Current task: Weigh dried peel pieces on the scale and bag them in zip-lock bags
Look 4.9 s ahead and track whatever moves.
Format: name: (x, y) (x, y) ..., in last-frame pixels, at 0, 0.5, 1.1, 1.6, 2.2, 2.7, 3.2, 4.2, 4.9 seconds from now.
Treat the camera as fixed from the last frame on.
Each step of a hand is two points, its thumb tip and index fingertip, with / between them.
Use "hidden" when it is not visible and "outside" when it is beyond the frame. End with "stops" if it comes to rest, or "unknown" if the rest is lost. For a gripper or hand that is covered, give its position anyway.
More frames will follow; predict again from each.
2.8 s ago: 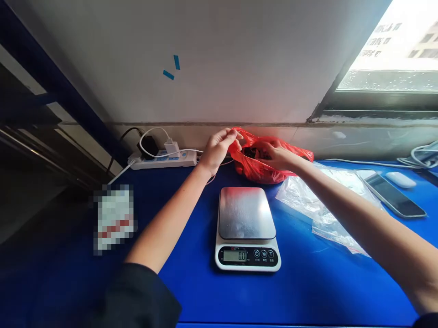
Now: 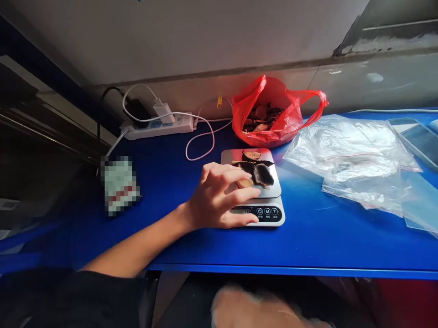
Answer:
dark curved peel piece: (264, 175) (264, 175) (264, 175) (260, 173) (328, 143) (316, 104) hidden hidden hidden
left hand: (252, 209)/(250, 185) (250, 189)/(248, 169) (222, 161)/(224, 156) (220, 162)/(223, 159) (218, 160)/(221, 161) (214, 156)/(217, 157) (213, 158)/(217, 161) (208, 153)/(211, 157) (210, 152)/(212, 155)

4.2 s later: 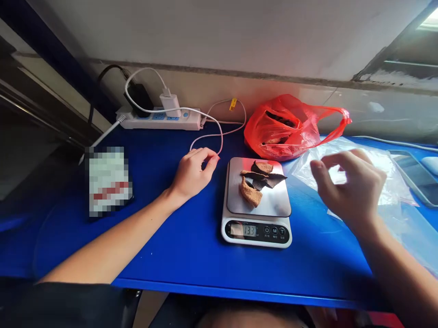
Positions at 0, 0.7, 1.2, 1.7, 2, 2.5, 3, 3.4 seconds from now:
thin dark peel piece: hidden hidden (257, 184) (257, 184) (259, 184) (331, 173) (306, 172) (316, 122)
right hand: (313, 159)/(323, 170) (322, 158)/(331, 145) (294, 176)/(293, 166) (264, 184)/(265, 182) (265, 187)/(264, 182) (327, 176)/(320, 174) (309, 179)/(302, 174) (314, 124)/(311, 128)

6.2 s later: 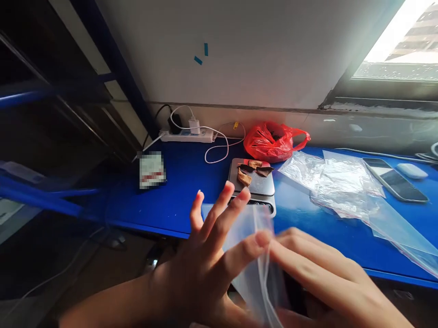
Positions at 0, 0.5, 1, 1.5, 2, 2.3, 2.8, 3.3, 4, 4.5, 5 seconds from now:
handful of dried peel pieces: (252, 171) (252, 171) (252, 171) (252, 171) (243, 173) (242, 163) (250, 166) hidden hidden (227, 179) (233, 174)
clear zip-lock bag: (252, 260) (236, 314) (202, 278) (208, 209) (205, 193) (204, 190) (205, 182) (210, 181) (222, 158) (235, 161) (242, 156)
right hand: (273, 293)/(252, 247) (240, 320)/(228, 318) (193, 288)/(191, 279) (245, 191)/(244, 175) (246, 187)/(236, 185) (244, 176)/(235, 163) (252, 166)/(244, 162) (220, 178)/(219, 190) (232, 156)/(233, 161) (261, 140)/(264, 131) (264, 143)/(262, 130)

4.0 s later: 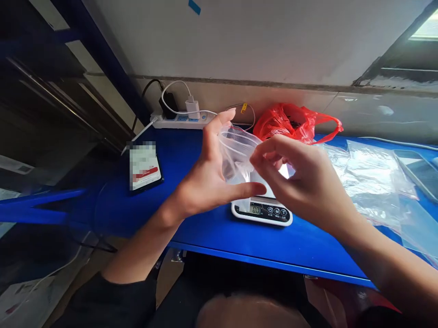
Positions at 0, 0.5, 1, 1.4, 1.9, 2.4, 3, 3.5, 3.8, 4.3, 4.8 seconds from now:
handful of dried peel pieces: hidden (239, 185) (249, 183) (250, 188) (251, 197) (209, 176) (187, 165) stops
clear zip-lock bag: (237, 164) (252, 166) (265, 163) (284, 174) (267, 181) (212, 164) (185, 155) stops
left hand: (261, 182)/(232, 112) (230, 135)/(226, 120) (247, 132)/(233, 118) (297, 142)/(301, 128) (242, 143)/(220, 178) unknown
right hand: (254, 164)/(254, 171) (295, 140)/(300, 126) (300, 145)/(299, 125) (300, 143)/(299, 156) (328, 173)/(323, 182) (325, 161)/(323, 164) (293, 180)/(287, 180) (282, 174)/(280, 161) (291, 167)/(282, 164) (320, 157)/(314, 158) (307, 169)/(301, 158)

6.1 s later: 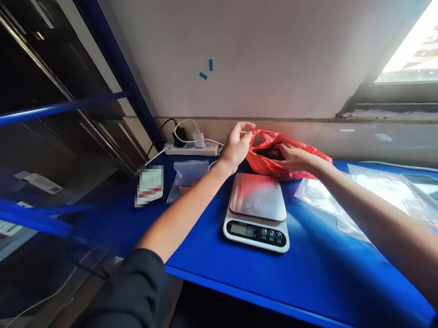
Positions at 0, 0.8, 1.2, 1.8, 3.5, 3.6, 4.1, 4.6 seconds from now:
handful of dried peel pieces: hidden hidden (282, 143) (296, 146) (263, 198) stops
left hand: (250, 136)/(255, 129) (247, 139)/(252, 140) (239, 147)/(241, 145) (230, 194)/(226, 184) unknown

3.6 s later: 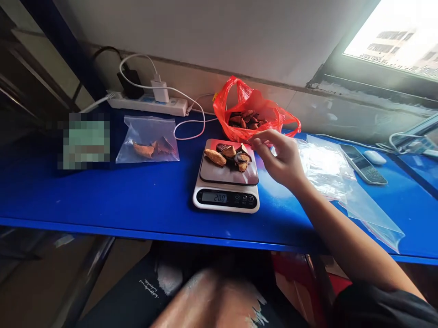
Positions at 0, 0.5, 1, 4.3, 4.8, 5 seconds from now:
right hand: (256, 141)/(252, 147) (237, 166)/(228, 144) (228, 154)/(227, 156) unknown

